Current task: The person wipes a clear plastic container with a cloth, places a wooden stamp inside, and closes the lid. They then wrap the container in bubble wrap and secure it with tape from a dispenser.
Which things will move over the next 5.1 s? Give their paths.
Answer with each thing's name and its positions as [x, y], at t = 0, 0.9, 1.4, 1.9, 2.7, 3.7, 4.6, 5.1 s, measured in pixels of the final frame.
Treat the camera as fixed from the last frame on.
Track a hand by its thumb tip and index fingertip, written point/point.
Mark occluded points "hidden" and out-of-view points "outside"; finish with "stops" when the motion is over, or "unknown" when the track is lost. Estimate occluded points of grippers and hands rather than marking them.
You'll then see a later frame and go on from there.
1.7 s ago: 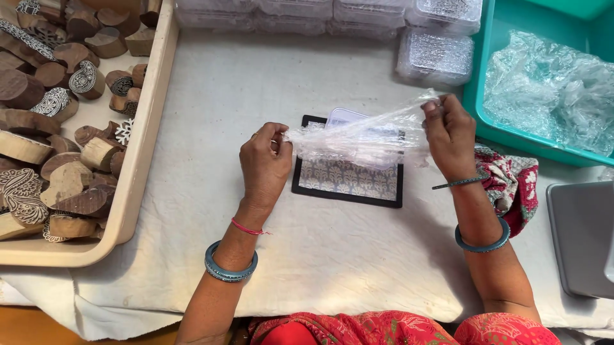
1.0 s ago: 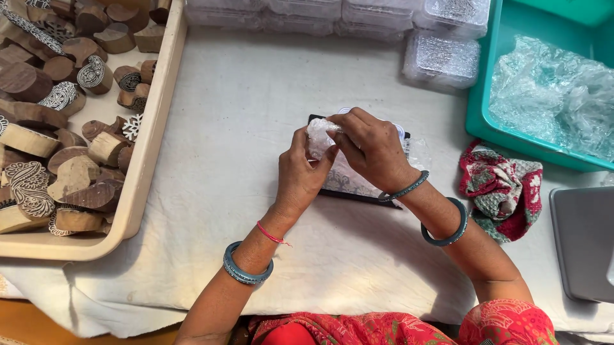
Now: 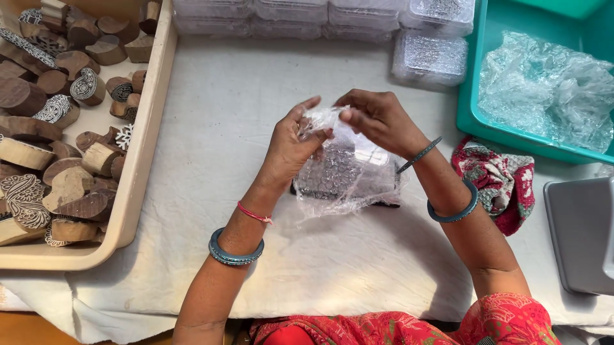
bubble wrap sheet: [343, 168] [322, 154] [328, 151] [351, 145] [345, 149] [354, 154] [360, 161] [369, 165]
left hand: [331, 131]/[314, 98] [257, 116]/[275, 124] [269, 112]/[281, 119] [361, 150]/[369, 130] [362, 200]/[379, 133] [376, 197]/[379, 139] [404, 88]/[387, 112] [333, 115]/[314, 100]
right hand: [341, 109]/[341, 115] [399, 104]/[402, 100] [397, 141]/[401, 116] [405, 137]/[399, 132] [446, 187]/[438, 182] [418, 188]/[421, 185] [428, 165]/[417, 165] [446, 172]/[457, 161]

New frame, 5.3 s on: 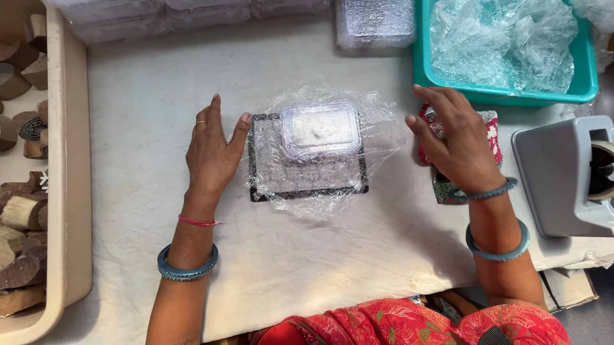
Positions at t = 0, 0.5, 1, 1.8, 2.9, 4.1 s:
bubble wrap sheet: [324, 151] [300, 143] [322, 136] [309, 132] [324, 131] [318, 135]
left hand: [252, 119]/[218, 97] [228, 107]/[228, 107] [309, 114]/[290, 66] [287, 190]/[263, 114] [297, 177]/[279, 98] [311, 165]/[291, 91]
right hand: [404, 122]/[412, 91] [355, 94]/[360, 95] [379, 100]/[385, 107] [305, 161]/[312, 100] [370, 177]/[385, 109] [339, 165]/[351, 92]

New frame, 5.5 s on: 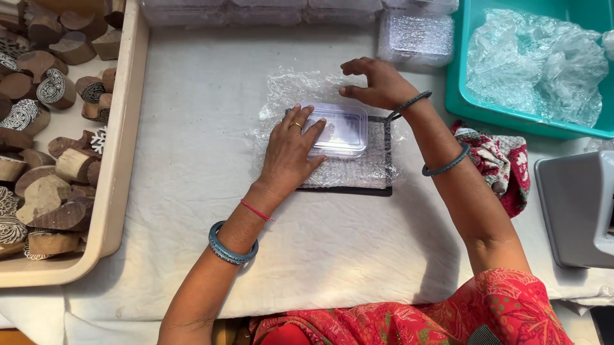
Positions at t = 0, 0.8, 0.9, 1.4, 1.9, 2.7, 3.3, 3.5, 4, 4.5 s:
left hand: [324, 161]/[324, 121] [335, 154]/[331, 119] [338, 152]/[325, 108] [328, 155]/[322, 109] [320, 183]/[310, 146] [324, 181]/[337, 165] [342, 122]/[332, 117] [334, 120]/[323, 113] [298, 121]/[284, 129] [287, 107]/[313, 82]
right hand: [342, 90]/[345, 65] [345, 109]/[345, 107] [346, 115]/[344, 112] [349, 129]/[339, 117] [342, 170]/[341, 116] [355, 142]/[341, 118] [346, 154]/[343, 111] [350, 133]/[342, 119] [350, 128]/[350, 126] [351, 127]/[352, 125]

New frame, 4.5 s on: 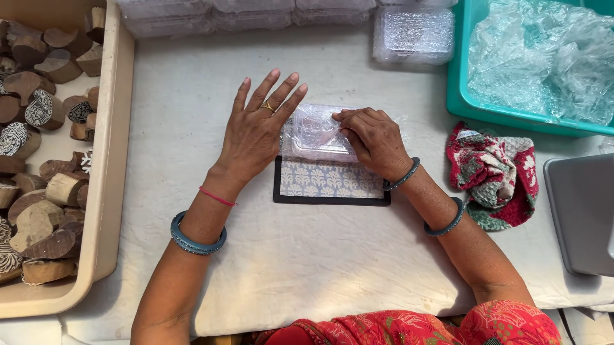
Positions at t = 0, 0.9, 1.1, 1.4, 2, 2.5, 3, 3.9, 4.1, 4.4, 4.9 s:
bubble wrap sheet: [323, 132] [328, 138] [336, 137] [335, 139] [334, 138] [328, 139] [326, 139] [336, 139] [334, 139] [334, 137] [328, 136]
left hand: [274, 114]/[298, 87] [336, 147]/[335, 113] [333, 138]/[331, 120] [332, 138]/[330, 120] [332, 138]/[329, 125] [318, 143]/[317, 135] [327, 144]/[321, 115] [325, 135]/[326, 129] stops
right hand: [342, 131]/[343, 129] [343, 133]/[343, 128] [376, 117]/[366, 110] [366, 183]/[377, 143] [385, 146]/[390, 122] [338, 135]/[339, 112] [339, 134]/[337, 113] [387, 151]/[393, 125] [391, 140]/[394, 130] [394, 133]/[398, 131] [339, 177]/[337, 139]

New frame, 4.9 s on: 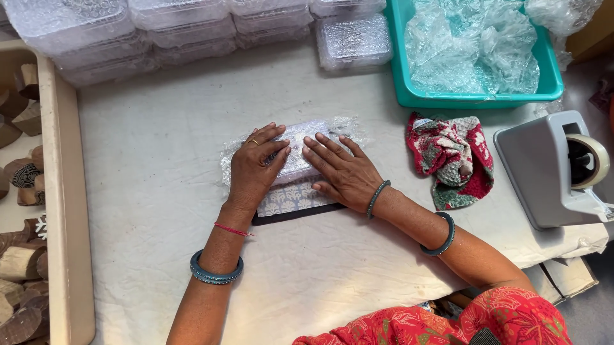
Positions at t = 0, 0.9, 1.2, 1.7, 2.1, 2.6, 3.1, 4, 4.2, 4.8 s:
bubble wrap sheet: [296, 150] [307, 145] [310, 145] [311, 146] [308, 143] stops
clear plastic lidded container: [296, 150] [301, 147] [304, 146] [305, 147] [302, 145] [304, 148] [313, 146] stops
strip of clear tape: hidden hidden hidden outside outside outside [497, 186] [309, 131] stops
left hand: [289, 150]/[289, 144] [292, 144]/[292, 136] [292, 141]/[291, 137] [292, 143]/[291, 137] [287, 143]/[286, 138] [290, 143]/[290, 136] [301, 141]/[301, 138] [306, 141]/[301, 137] [306, 141]/[300, 138] [304, 141]/[306, 130]
right hand: [313, 188]/[305, 152] outside outside outside outside outside [591, 196]/[586, 194] [314, 127]/[323, 127] [315, 130]/[323, 127] [317, 133]/[321, 115]

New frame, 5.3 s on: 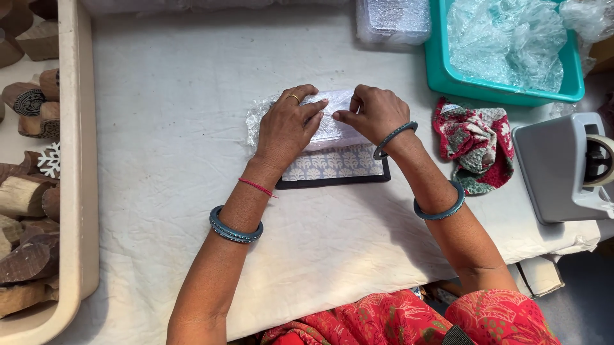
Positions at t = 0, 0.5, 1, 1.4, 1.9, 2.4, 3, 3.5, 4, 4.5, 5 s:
bubble wrap sheet: [326, 121] [331, 120] [322, 119] [320, 121] [318, 125] [314, 126] [315, 126] [311, 126] [313, 124] [314, 122] [308, 124]
left hand: [322, 115]/[324, 107] [323, 115]/[324, 106] [366, 120]/[360, 85] [364, 119]/[358, 92] [368, 122]/[358, 93] [369, 125]/[358, 96] [369, 131]/[360, 97] [362, 117]/[364, 84] [364, 106]/[360, 86] [347, 105]/[358, 82] [347, 108]/[355, 83]
right hand: [336, 119]/[357, 113] [390, 125]/[392, 110] [357, 115]/[356, 77] [381, 121]/[372, 111] [362, 129]/[367, 112] [360, 122]/[369, 104] [368, 107]/[374, 104] [367, 106]/[366, 101] [377, 118]/[361, 100] [382, 98]/[377, 90] [360, 94]/[358, 96]

